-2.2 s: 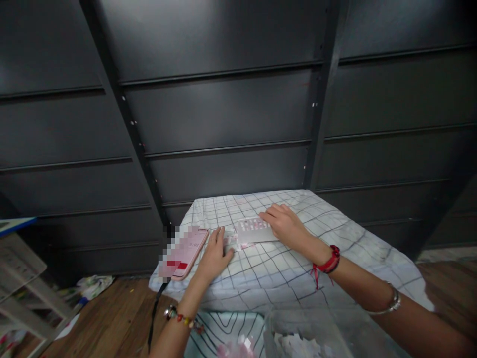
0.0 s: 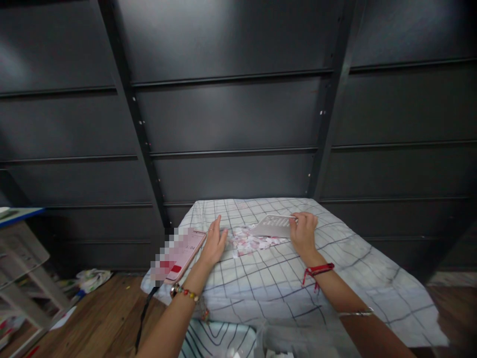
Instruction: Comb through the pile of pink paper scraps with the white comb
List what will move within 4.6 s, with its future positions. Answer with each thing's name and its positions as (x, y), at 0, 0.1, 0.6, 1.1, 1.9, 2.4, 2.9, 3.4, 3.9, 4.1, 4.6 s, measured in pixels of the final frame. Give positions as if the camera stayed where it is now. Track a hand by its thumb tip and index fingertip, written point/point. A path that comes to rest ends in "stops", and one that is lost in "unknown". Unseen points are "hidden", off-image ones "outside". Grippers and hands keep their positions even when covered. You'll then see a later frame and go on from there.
white plastic comb: (273, 227) (274, 226) (268, 228) (246, 231) (230, 238) (232, 238) (243, 238) (246, 242) (246, 241) (243, 243) (259, 245)
left hand: (226, 230)/(220, 216) (223, 228)/(219, 215) (219, 230)/(220, 219) (220, 259)/(214, 236) (209, 262)/(209, 236) (208, 263)/(211, 237) (209, 263)/(214, 239) stops
right hand: (291, 220)/(290, 215) (291, 220)/(290, 215) (285, 223)/(282, 217) (257, 222)/(257, 221) (238, 226)/(239, 225) (241, 227)/(242, 226) (252, 227)/(253, 226) (256, 230)/(255, 229) (257, 228)/(256, 227) (253, 232)/(253, 231) (269, 233)/(267, 232)

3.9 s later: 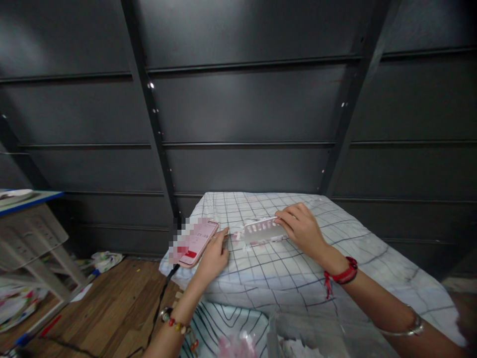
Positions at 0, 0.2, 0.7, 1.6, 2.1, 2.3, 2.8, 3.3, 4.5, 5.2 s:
white plastic comb: (264, 231) (260, 233) (276, 236) (289, 248) (307, 256) (310, 253) (295, 227) (286, 230) (266, 230) (253, 233)
left hand: (223, 250)/(230, 229) (223, 250)/(229, 229) (223, 251)/(231, 229) (250, 249)/(254, 230) (258, 253)/(263, 234) (261, 255)/(265, 234) (246, 241)/(245, 224) (234, 238)/(234, 226) (225, 234)/(228, 225) (225, 235)/(228, 224)
right hand: (275, 219)/(274, 218) (272, 222)/(270, 222) (288, 224)/(285, 224) (305, 230)/(303, 232) (319, 234)/(316, 236) (323, 234)/(320, 236) (308, 215)/(306, 216) (298, 219)/(295, 220) (281, 220)/(277, 220) (264, 221)/(264, 224)

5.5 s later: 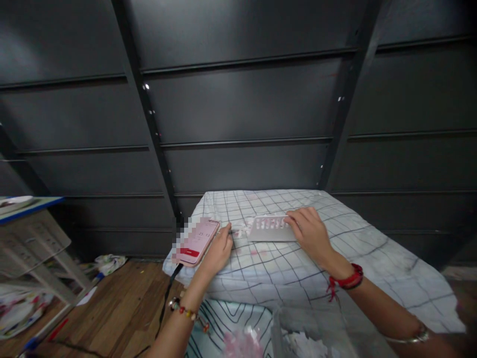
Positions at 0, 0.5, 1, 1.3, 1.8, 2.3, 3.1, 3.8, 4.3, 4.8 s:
white plastic comb: (272, 229) (291, 233) (289, 235) (281, 230) (276, 233) (274, 233) (273, 241) (257, 238) (261, 237) (258, 262)
right hand: (285, 220)/(284, 219) (306, 227)/(305, 224) (305, 229)/(305, 226) (297, 224)/(297, 222) (291, 226)/(291, 223) (290, 225)/(288, 223) (292, 239)/(292, 237) (271, 227)/(270, 228) (280, 231)/(279, 231) (277, 251)/(277, 254)

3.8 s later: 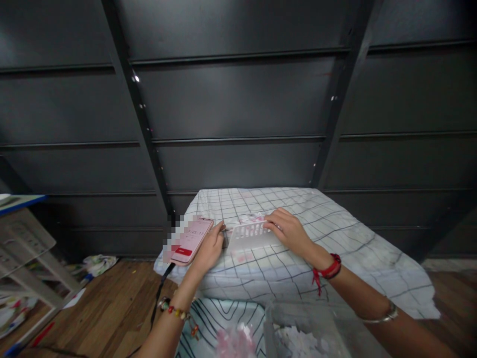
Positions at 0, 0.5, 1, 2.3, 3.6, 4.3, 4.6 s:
white plastic comb: (250, 236) (254, 235) (251, 260) (268, 216) (249, 218) stops
right hand: (264, 225)/(263, 226) (273, 229)/(272, 228) (269, 249)/(270, 252) (280, 207)/(279, 208) (259, 205)/(263, 208) (252, 208)/(255, 210) (255, 209)/(258, 212)

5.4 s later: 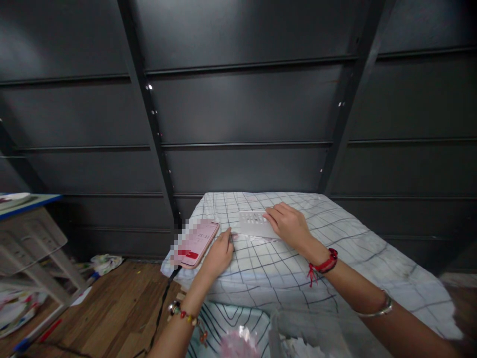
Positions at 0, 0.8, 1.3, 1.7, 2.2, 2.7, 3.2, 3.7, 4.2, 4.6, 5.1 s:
white plastic comb: (257, 224) (255, 226) (255, 230) (253, 227) (255, 226) (254, 227) (250, 223) (253, 222) (248, 222) (256, 232) (258, 244)
right hand: (266, 214)/(268, 217) (264, 216)/(265, 218) (264, 217)/(265, 220) (262, 217)/(263, 219) (265, 214)/(266, 216) (261, 215)/(263, 216) (258, 214)/(259, 215) (261, 213)/(263, 216) (258, 213)/(258, 215) (266, 219)/(267, 222) (272, 234)/(270, 235)

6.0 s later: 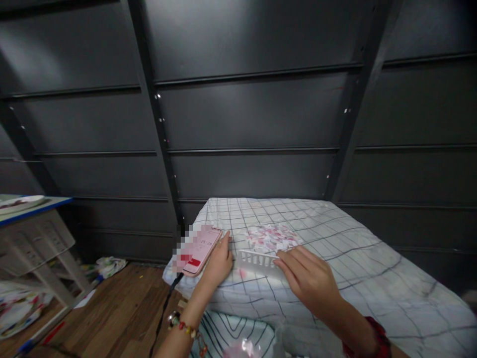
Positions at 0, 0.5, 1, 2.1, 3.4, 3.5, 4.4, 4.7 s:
white plastic comb: (261, 266) (266, 283) (275, 234) (269, 238) (266, 250) (265, 251) (272, 269) (278, 257)
left hand: (228, 252)/(230, 232) (228, 252)/(229, 232) (230, 253)/(233, 235) (231, 254)/(237, 240) stops
right hand: (278, 260)/(276, 264) (289, 275)/(288, 278) (290, 226)/(290, 225) (281, 229)/(281, 230) (280, 242)/(277, 241) (280, 243)/(278, 244) (290, 255)/(287, 257) (295, 247)/(292, 245)

